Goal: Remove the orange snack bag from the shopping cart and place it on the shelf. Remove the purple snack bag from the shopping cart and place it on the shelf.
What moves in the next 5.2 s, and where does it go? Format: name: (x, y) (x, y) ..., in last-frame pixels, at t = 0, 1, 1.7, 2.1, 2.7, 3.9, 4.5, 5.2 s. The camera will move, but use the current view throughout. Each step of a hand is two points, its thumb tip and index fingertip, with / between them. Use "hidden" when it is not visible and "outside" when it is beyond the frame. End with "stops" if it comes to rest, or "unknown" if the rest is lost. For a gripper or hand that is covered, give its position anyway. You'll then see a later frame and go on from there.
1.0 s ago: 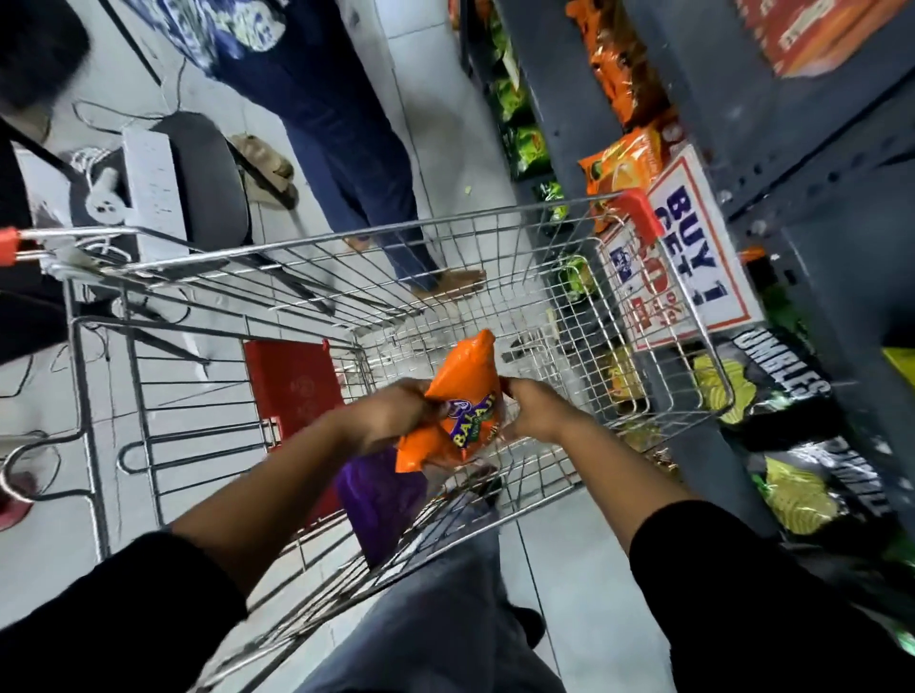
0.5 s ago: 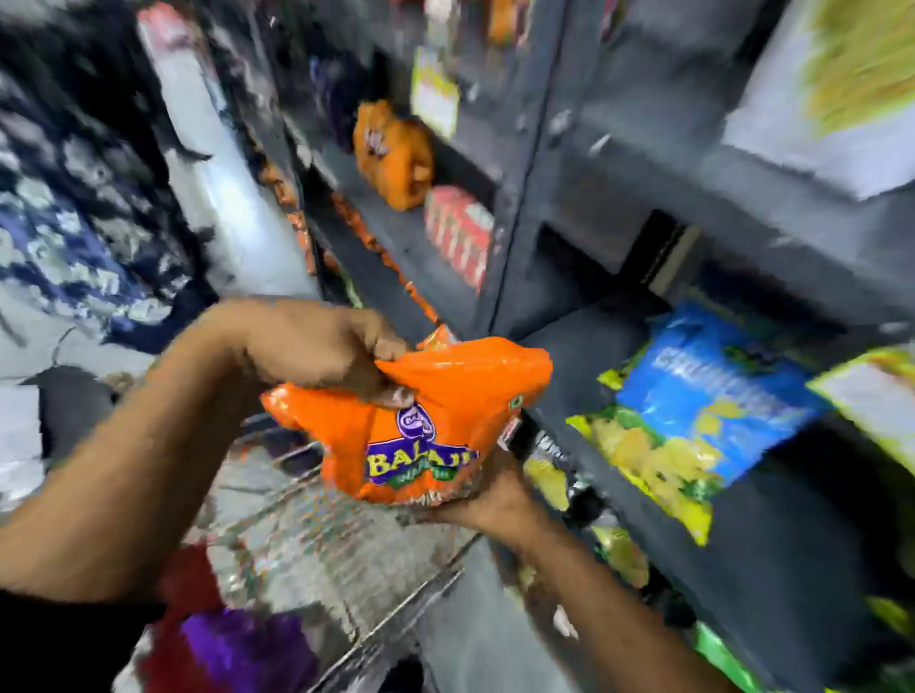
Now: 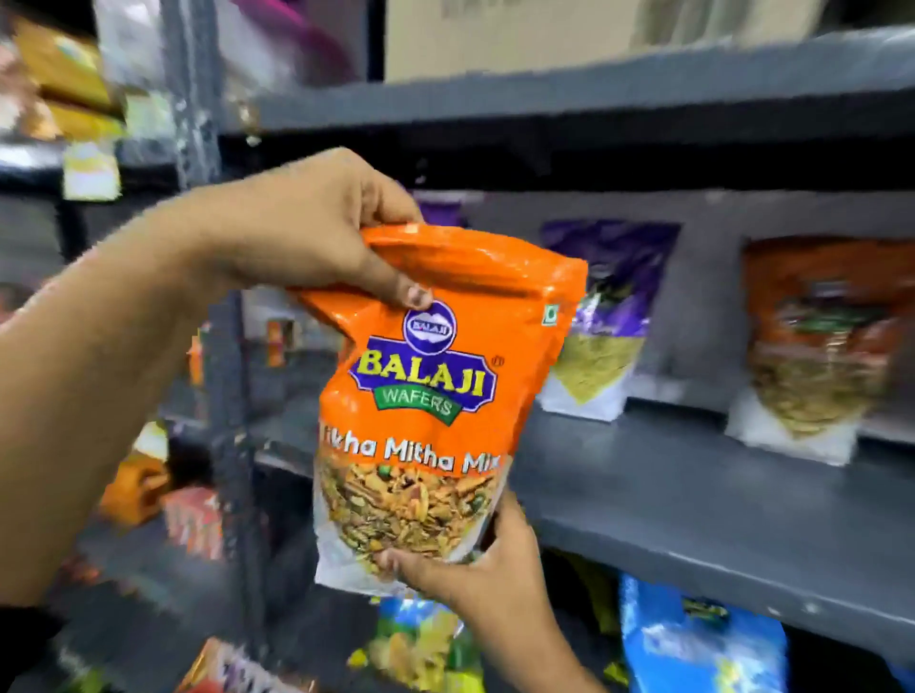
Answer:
orange Balaji snack bag: (426, 412) (842, 369) (853, 373) stops
purple Balaji snack bag: outside outside outside outside outside outside (575, 356) (575, 342)
left hand: (432, 310)/(413, 274) (828, 227)/(812, 224) (626, 401)/(632, 349) (219, 668)/(233, 637) outside (174, 593)/(174, 610) (553, 179)/(526, 206) (535, 327)/(501, 315)
right hand: (386, 579)/(442, 477) (804, 477)/(844, 434) (714, 481)/(751, 423) (248, 684)/(268, 608) outside (280, 619)/(278, 638) (521, 498)/(598, 405) (548, 446)/(598, 382)

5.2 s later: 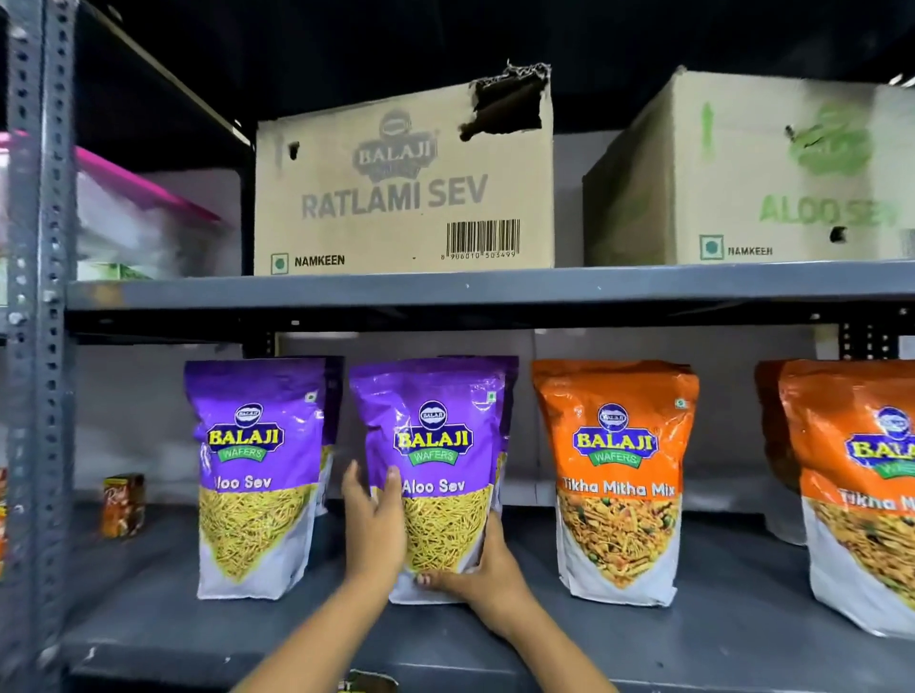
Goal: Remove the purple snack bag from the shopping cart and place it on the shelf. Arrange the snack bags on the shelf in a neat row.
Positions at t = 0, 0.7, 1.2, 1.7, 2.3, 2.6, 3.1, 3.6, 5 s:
orange Balaji snack bag: (618, 483) (618, 483) (618, 483) (619, 481) (654, 482) stops
purple Balaji snack bag: (433, 479) (445, 478) (461, 478) (470, 478) (470, 478) (470, 478) (470, 478) (469, 477) (456, 478)
left hand: (395, 471)/(366, 460) (406, 520)/(411, 518) (426, 521)/(411, 509) (568, 521)/(551, 505) (631, 540)/(609, 528) (646, 545)/(625, 538) (500, 526)/(462, 480) (425, 532)/(415, 520) (353, 529)/(357, 505)
right hand: (418, 590)/(461, 512) (437, 584)/(474, 521) (456, 579)/(504, 518) (677, 539)/(679, 523) (706, 538)/(698, 519) (709, 537)/(705, 516) (586, 547)/(590, 513) (491, 557)/(506, 516) (480, 553)/(520, 514)

